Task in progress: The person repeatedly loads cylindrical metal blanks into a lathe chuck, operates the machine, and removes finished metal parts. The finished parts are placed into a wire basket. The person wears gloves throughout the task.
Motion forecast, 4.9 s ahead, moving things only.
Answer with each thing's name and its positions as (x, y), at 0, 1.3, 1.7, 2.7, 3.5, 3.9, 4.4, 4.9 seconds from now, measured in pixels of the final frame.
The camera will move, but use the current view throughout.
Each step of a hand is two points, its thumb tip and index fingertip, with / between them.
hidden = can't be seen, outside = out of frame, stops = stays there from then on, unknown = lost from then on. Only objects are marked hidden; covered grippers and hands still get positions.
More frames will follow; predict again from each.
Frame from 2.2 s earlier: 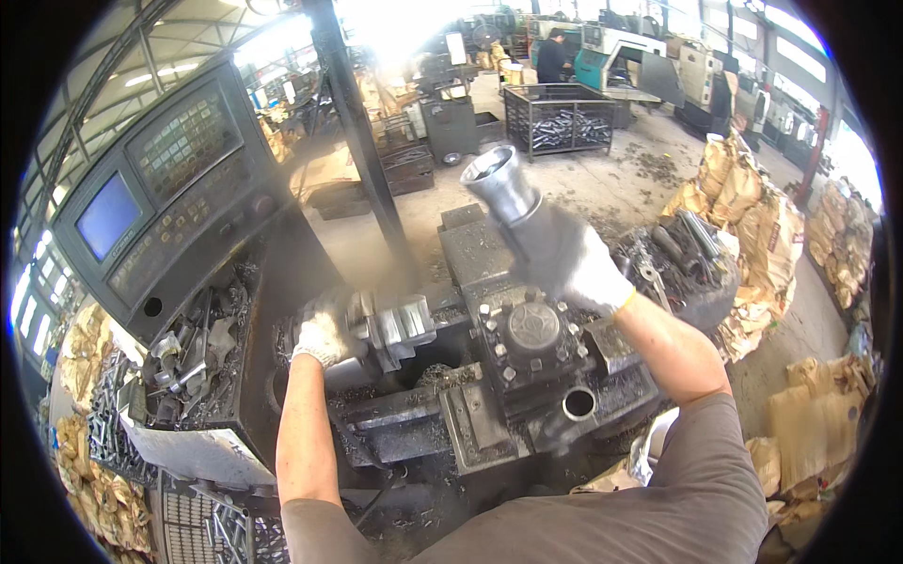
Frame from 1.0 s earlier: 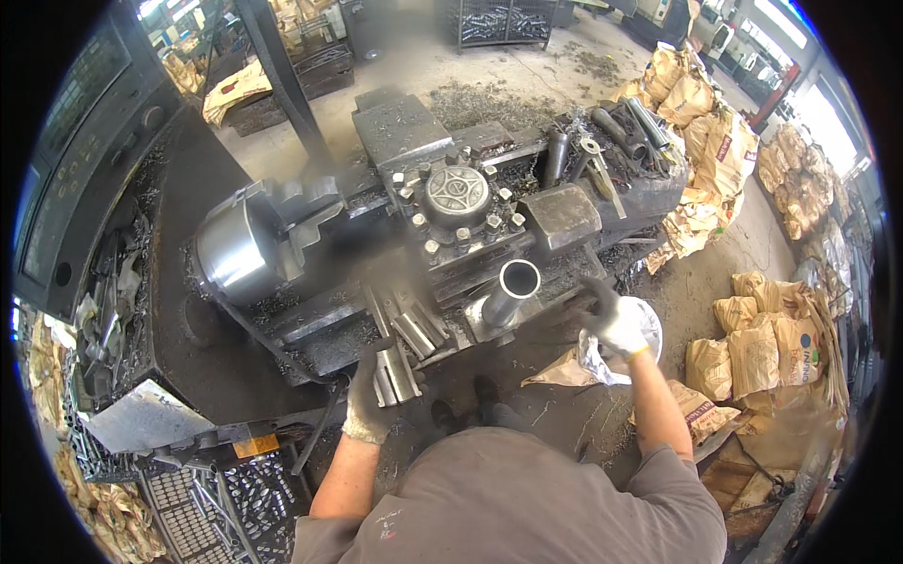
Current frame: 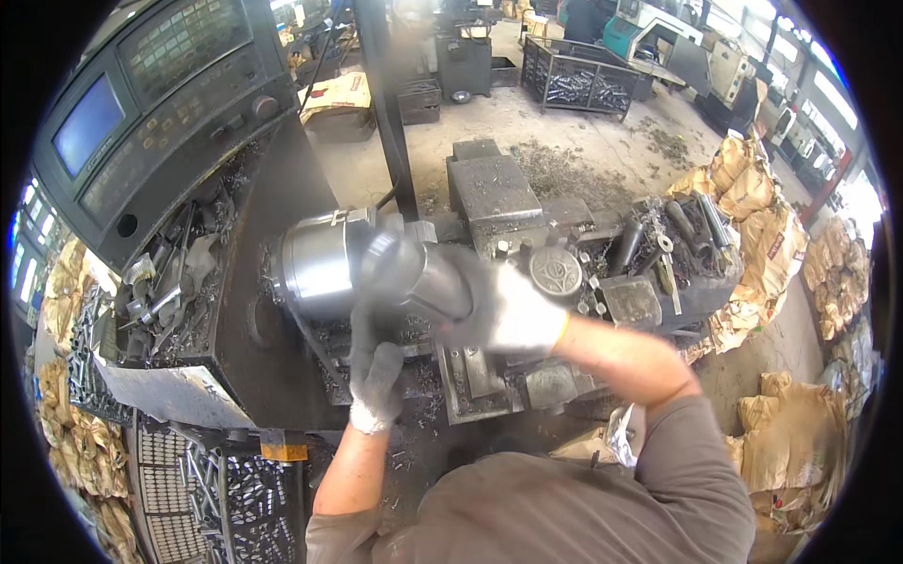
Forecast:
flared steel tube: (426, 283) (441, 245) (446, 241) hidden hidden hidden hidden hidden
left hand: (391, 342)/(386, 284) (283, 471)/(282, 469) (252, 281)/(223, 247) outside outside outside outside outside
right hand: (439, 328)/(438, 256) (478, 238)/(470, 207) (520, 404)/(509, 381) (422, 553)/(411, 545) outside outside (253, 503)/(256, 499) (260, 496)/(261, 491)

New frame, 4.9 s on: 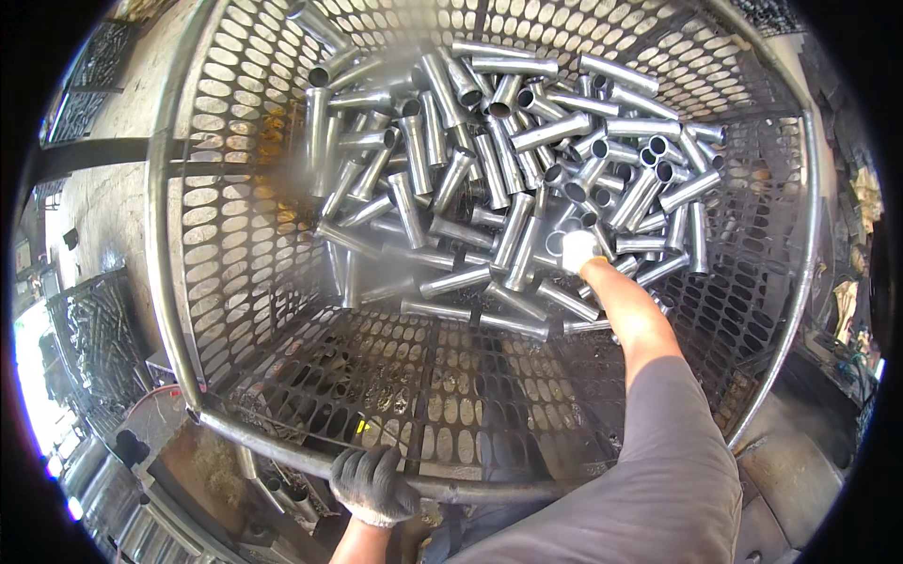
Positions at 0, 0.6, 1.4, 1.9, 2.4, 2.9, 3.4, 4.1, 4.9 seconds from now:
flared steel tube: (562, 234) outside outside outside outside stops
left hand: (401, 476)/(393, 453) outside outside outside outside outside outside outside outside
right hand: (561, 253)/(565, 251) outside outside outside outside outside outside outside outside

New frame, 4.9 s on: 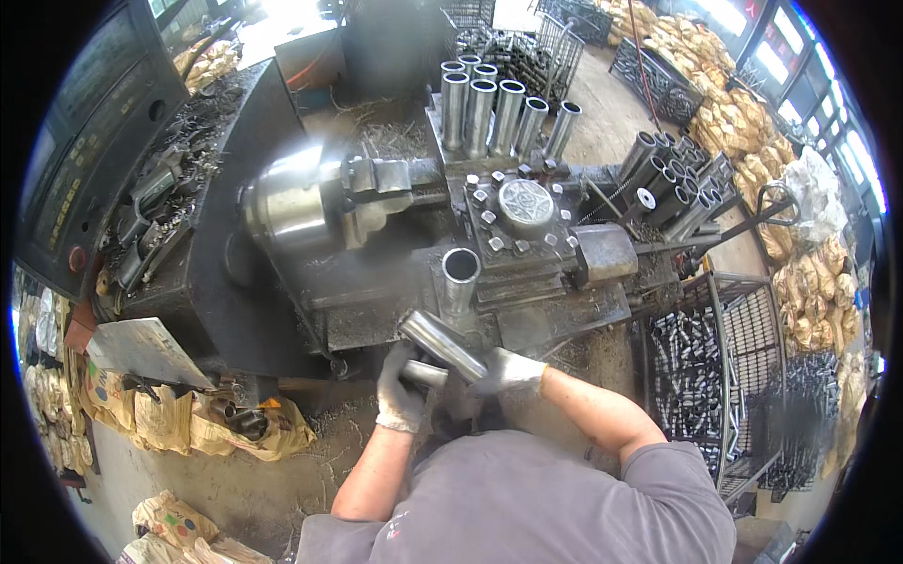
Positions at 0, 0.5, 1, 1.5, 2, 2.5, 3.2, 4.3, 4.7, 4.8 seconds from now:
flared steel tube: (444, 347) (549, 308) stops
flared steel tube: (459, 279) (458, 279) (364, 312) (391, 319) (434, 318) (432, 351) (432, 176) (425, 183) stops
split metal sleeve half: (423, 375) (387, 351) (350, 325) (346, 324) (343, 324) (415, 337) hidden hidden hidden hidden
left hand: (401, 348)/(411, 341) (473, 310)/(432, 262) (311, 288)/(344, 272) (358, 299)/(376, 292) (303, 299)/(323, 287) (370, 321)/(408, 307) (376, 336)/(373, 326) (257, 429)/(275, 427) stops
right hand: (465, 394)/(463, 376) (524, 328)/(533, 309) (436, 357)/(441, 342) (399, 358)/(416, 325) (422, 342)/(429, 313) (413, 367)/(424, 337) (463, 184)/(455, 167) (441, 208)/(443, 200) (439, 210)/(436, 193) (452, 206)/(444, 196)

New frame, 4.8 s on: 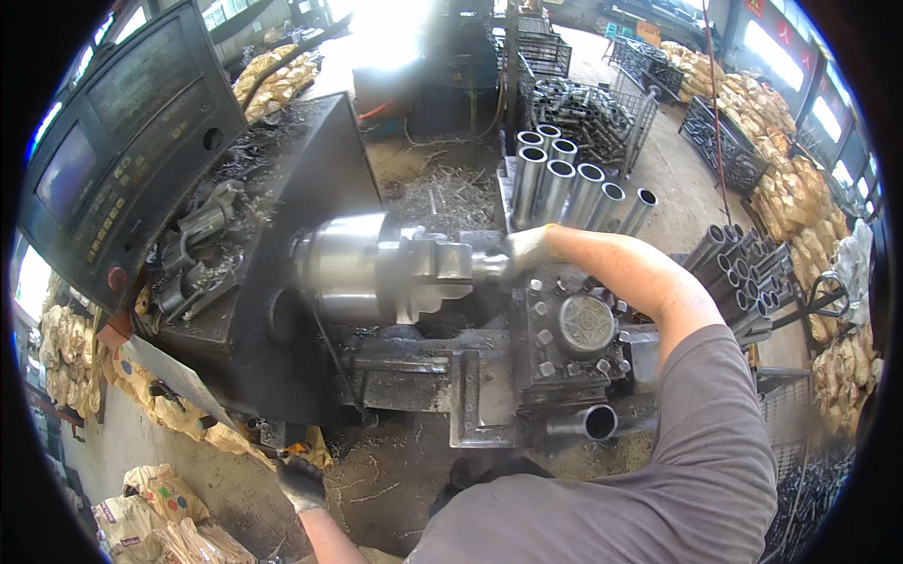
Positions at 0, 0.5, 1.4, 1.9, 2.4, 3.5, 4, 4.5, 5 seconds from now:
left hand: (273, 456)/(293, 464) (272, 457)/(287, 464) (184, 298)/(160, 270) (244, 404)/(231, 386) (406, 526)/(405, 522) outside outside unknown
right hand: (510, 293)/(503, 277) (497, 295)/(491, 280) (675, 326)/(674, 310) (604, 458)/(623, 409) (557, 427)/(570, 405) unknown

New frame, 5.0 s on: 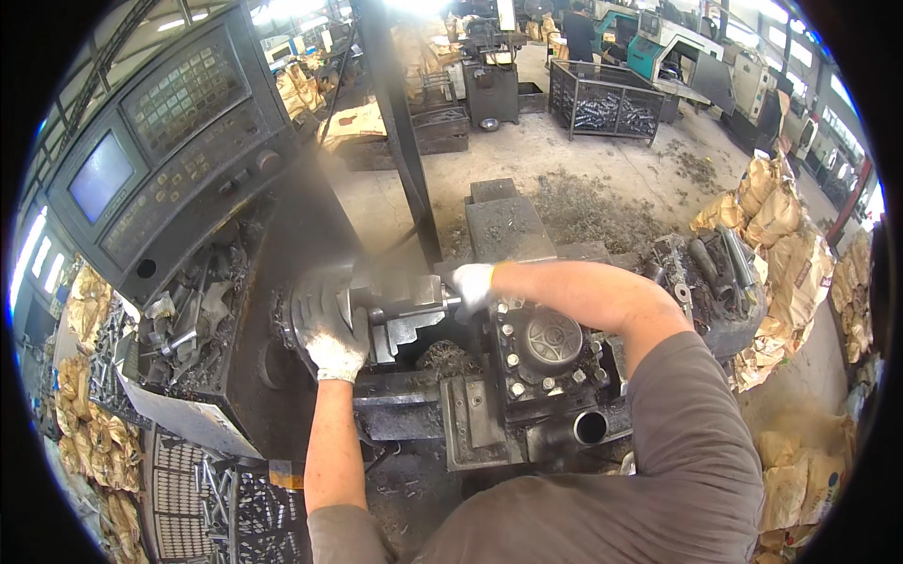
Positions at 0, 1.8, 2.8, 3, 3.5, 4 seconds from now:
flared steel tube: (446, 293) (660, 492) hidden hidden hidden hidden
flared steel tube: (571, 430) (571, 430) (401, 440) (429, 414) (478, 287) (454, 297)
split metal sleeve half: hidden (436, 463) (388, 445) (407, 393) hidden hidden
split metal sleeve half: hidden (485, 427) (459, 412) (426, 388) hidden hidden
left hand: (359, 312)/(335, 275) (422, 428)/(451, 431) (366, 406)/(406, 409) (387, 389)/(398, 355) (357, 477)/(361, 471) (281, 499)/(298, 493)
right hand: (467, 313)/(463, 286) (644, 509)/(645, 509) (463, 424)/(468, 413) (410, 426)/(426, 389) (510, 300)/(500, 278) (480, 322)/(482, 300)

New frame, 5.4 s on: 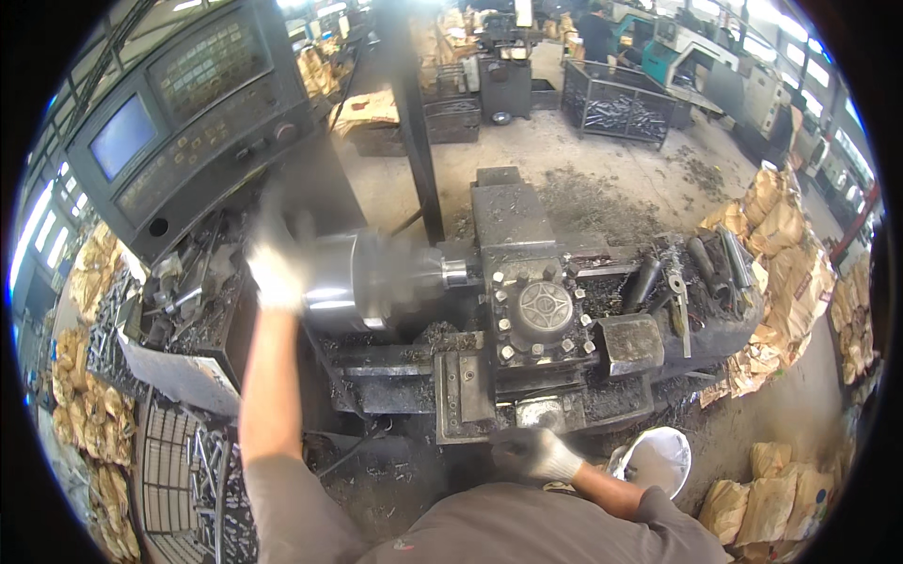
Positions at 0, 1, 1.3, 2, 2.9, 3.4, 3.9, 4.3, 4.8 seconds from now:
left hand: (298, 227)/(273, 205) outside outside outside outside outside unknown
right hand: (495, 459)/(492, 440) outside outside unknown

